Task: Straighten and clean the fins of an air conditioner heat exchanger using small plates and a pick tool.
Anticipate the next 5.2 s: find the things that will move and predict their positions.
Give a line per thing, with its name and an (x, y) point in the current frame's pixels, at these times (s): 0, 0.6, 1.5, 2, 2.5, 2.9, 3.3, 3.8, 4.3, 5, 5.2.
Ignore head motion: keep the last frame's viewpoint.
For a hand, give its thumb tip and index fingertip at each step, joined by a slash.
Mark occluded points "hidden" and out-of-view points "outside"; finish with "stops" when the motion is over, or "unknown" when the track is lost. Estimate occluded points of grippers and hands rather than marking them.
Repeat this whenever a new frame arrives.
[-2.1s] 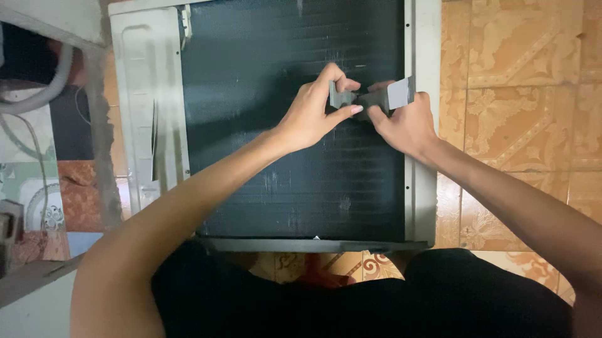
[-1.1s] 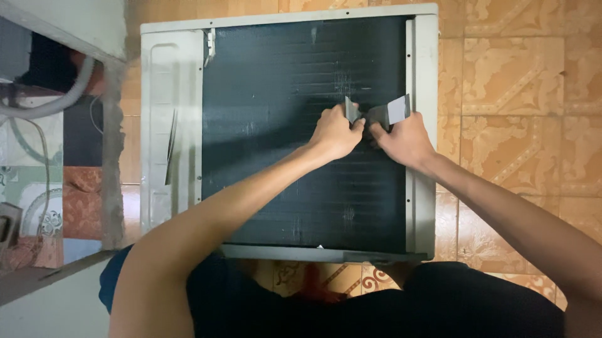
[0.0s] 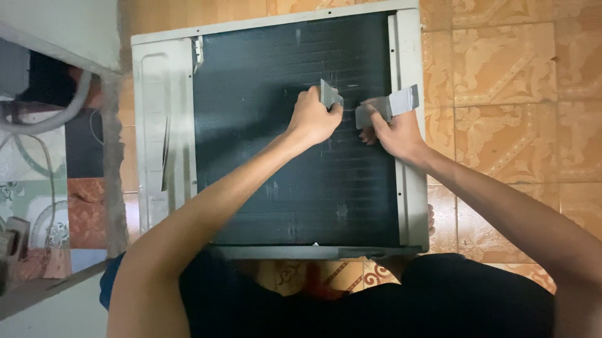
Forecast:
small grey metal plate: (330, 96) (334, 103) (337, 105) (338, 104) (336, 107) (336, 108) (337, 108) (337, 107) (338, 110) (333, 100) (333, 101)
grey metal plate with white label: (387, 107) (380, 107) (377, 109) (377, 104) (378, 108) (378, 108) (374, 107) (377, 110) (382, 106) (378, 108) (375, 111)
left hand: (343, 106)/(332, 98) (341, 112)/(345, 99) (342, 113)/(341, 101) (344, 115)/(342, 102) (343, 114)/(340, 102) (343, 116)/(340, 105) (343, 116)/(341, 105) (346, 114)/(344, 102) (348, 119)/(344, 104) (340, 107)/(338, 91) (341, 108)/(340, 93)
right hand: (369, 108)/(361, 111) (362, 120)/(354, 113) (358, 118)/(351, 109) (361, 114)/(354, 106) (362, 119)/(356, 109) (361, 117)/(354, 108) (358, 115)/(355, 106) (362, 116)/(355, 108) (366, 111)/(360, 103) (362, 116)/(357, 107) (360, 117)/(357, 107)

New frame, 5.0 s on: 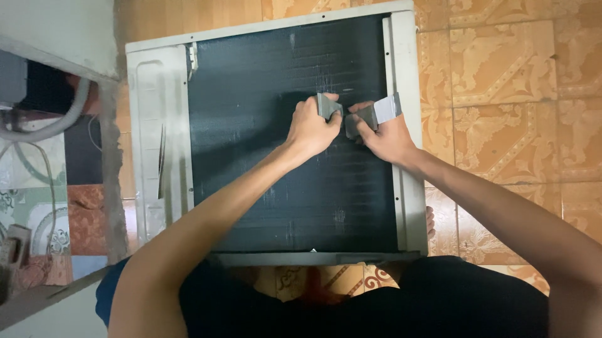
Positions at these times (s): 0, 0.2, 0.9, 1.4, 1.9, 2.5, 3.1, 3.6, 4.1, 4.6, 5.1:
small grey metal plate: (328, 107) (329, 109) (332, 110) (332, 112) (331, 111) (328, 108) (328, 107) (315, 92) (322, 106) stops
grey metal plate with white label: (373, 115) (371, 117) (371, 115) (371, 116) (372, 115) (376, 115) (373, 117) (375, 114) (377, 106) (379, 101) (368, 98)
left hand: (335, 114)/(333, 99) (337, 115)/(335, 100) (339, 116)/(337, 106) (338, 121)/(336, 108) (337, 119)/(336, 108) (331, 112)/(332, 102) (332, 113)/(332, 103) (321, 97)/(324, 79) (329, 112)/(329, 100) stops
right hand: (358, 122)/(352, 113) (356, 123)/(353, 114) (355, 120)/(351, 114) (354, 120)/(348, 113) (355, 120)/(348, 115) (363, 120)/(353, 115) (357, 123)/(352, 115) (358, 118)/(352, 111) (357, 111)/(356, 101) (368, 109)/(357, 95) (353, 106)/(351, 88)

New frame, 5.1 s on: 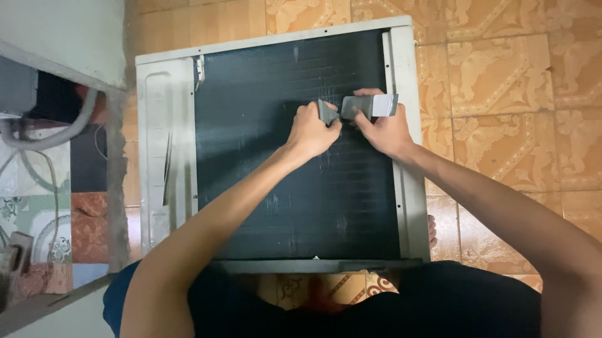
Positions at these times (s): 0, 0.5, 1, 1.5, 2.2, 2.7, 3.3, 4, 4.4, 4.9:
grey metal plate with white label: (370, 106) (365, 107) (366, 107) (357, 104) (345, 99) (354, 103) (390, 99) (372, 115) (368, 111) (377, 112)
right hand: (355, 113)/(353, 97) (355, 111)/(351, 95) (357, 111)/(354, 96) (348, 114)/(346, 96) (336, 102)/(346, 114) (346, 107)/(349, 120) (372, 104)/(371, 93) (364, 129)/(357, 111) (358, 125)/(352, 112) (370, 124)/(356, 108)

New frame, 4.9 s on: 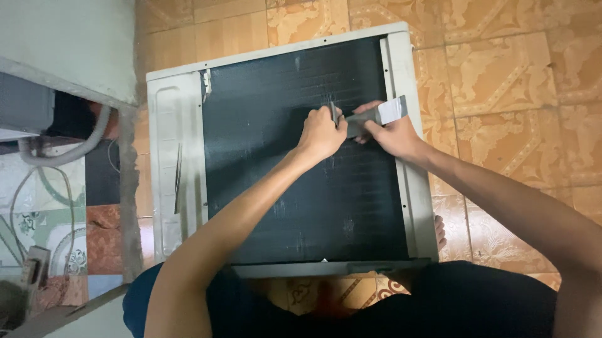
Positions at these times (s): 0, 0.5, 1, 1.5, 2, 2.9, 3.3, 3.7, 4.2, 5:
grey metal plate with white label: (376, 116) (374, 124) (367, 120) (367, 124) (391, 116) (372, 112) (368, 113) (355, 101) (360, 109) (387, 111)
left hand: (340, 116)/(338, 116) (340, 119)/(339, 121) (342, 121)/(343, 130) (342, 120)/(341, 126) (337, 111)/(337, 111) (337, 114)/(336, 114) (338, 114)/(338, 114) (340, 115)/(336, 119) (348, 118)/(340, 116) (341, 113)/(338, 111)
right hand: (370, 128)/(356, 113) (366, 136)/(356, 122) (354, 132)/(354, 123) (353, 134)/(347, 126) (377, 131)/(370, 113) (365, 123)/(357, 103) (361, 122)/(355, 104) (342, 109)/(344, 107) (350, 117)/(348, 120) (375, 116)/(369, 109)

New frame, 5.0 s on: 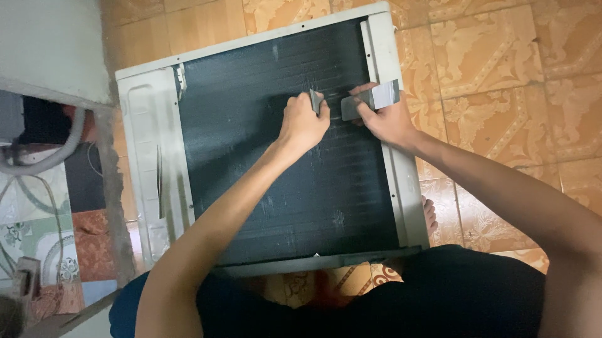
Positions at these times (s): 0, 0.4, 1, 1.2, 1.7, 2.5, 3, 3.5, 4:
grey metal plate with white label: (371, 100) (358, 100) (337, 89) (333, 90) (336, 94) (336, 105) (339, 104) (358, 111) (350, 113)
left hand: (323, 104)/(321, 103) (324, 108)/(321, 107) (321, 105)/(322, 108) (324, 109)/(322, 111) (323, 108)/(323, 115) (320, 109)/(321, 118) (322, 107)/(321, 119) (320, 106)/(321, 114) (318, 106)/(323, 118)
right hand: (358, 105)/(352, 98) (346, 104)/(341, 94) (326, 101)/(335, 96) (327, 101)/(335, 104) (331, 99)/(339, 108) (331, 105)/(330, 100) (329, 108)/(344, 116) (351, 129)/(342, 109) (338, 124)/(337, 115)

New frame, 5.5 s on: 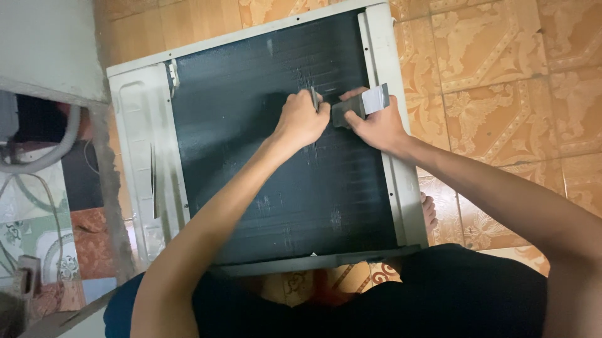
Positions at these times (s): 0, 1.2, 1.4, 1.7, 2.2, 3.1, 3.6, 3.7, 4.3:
grey metal plate with white label: (361, 104) (358, 101) (357, 101) (357, 100) (333, 95) (350, 97) (348, 97) (346, 96) (356, 99)
left hand: (321, 106)/(318, 106) (322, 102)/(323, 105) (322, 104)/(321, 106) (323, 105)/(322, 107) (320, 104)/(319, 112) (320, 105)/(322, 114) (319, 106)/(321, 119) (322, 106)/(324, 118) (320, 107)/(322, 111)
right hand: (354, 115)/(344, 101) (347, 114)/(342, 93) (347, 112)/(341, 89) (342, 111)/(340, 90) (324, 108)/(340, 106) (342, 106)/(335, 89) (337, 105)/(334, 90) (333, 105)/(332, 90) (350, 111)/(340, 95)

